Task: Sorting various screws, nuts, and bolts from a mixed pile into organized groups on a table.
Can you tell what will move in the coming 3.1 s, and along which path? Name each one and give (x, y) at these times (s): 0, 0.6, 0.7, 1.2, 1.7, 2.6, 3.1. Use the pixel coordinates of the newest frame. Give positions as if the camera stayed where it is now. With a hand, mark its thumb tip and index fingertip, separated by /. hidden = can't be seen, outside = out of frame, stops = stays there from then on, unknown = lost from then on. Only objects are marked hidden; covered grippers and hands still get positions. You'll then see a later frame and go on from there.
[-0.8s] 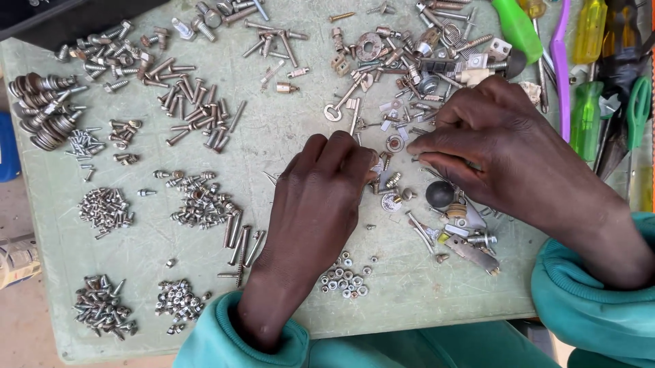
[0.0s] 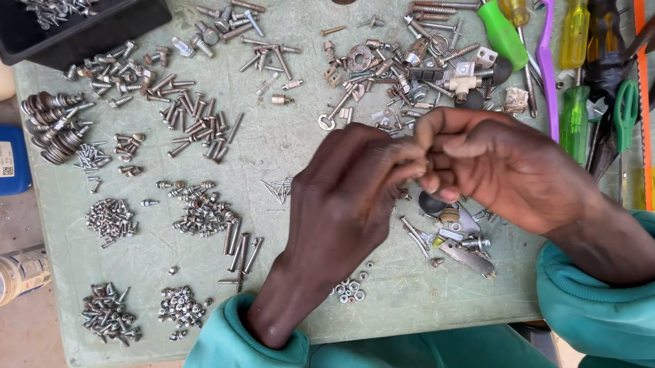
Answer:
left hand: (414, 161)/(414, 147) (312, 133)/(313, 125) (325, 142)/(327, 130) (344, 157)/(362, 125) (340, 163)/(355, 132) (383, 193)/(378, 165) (374, 211)/(375, 182)
right hand: (452, 146)/(429, 153) (487, 120)/(466, 158) (509, 104)/(478, 133) (468, 113)/(432, 101) (485, 114)/(444, 108) (464, 246)/(484, 213) (477, 206)/(507, 195)

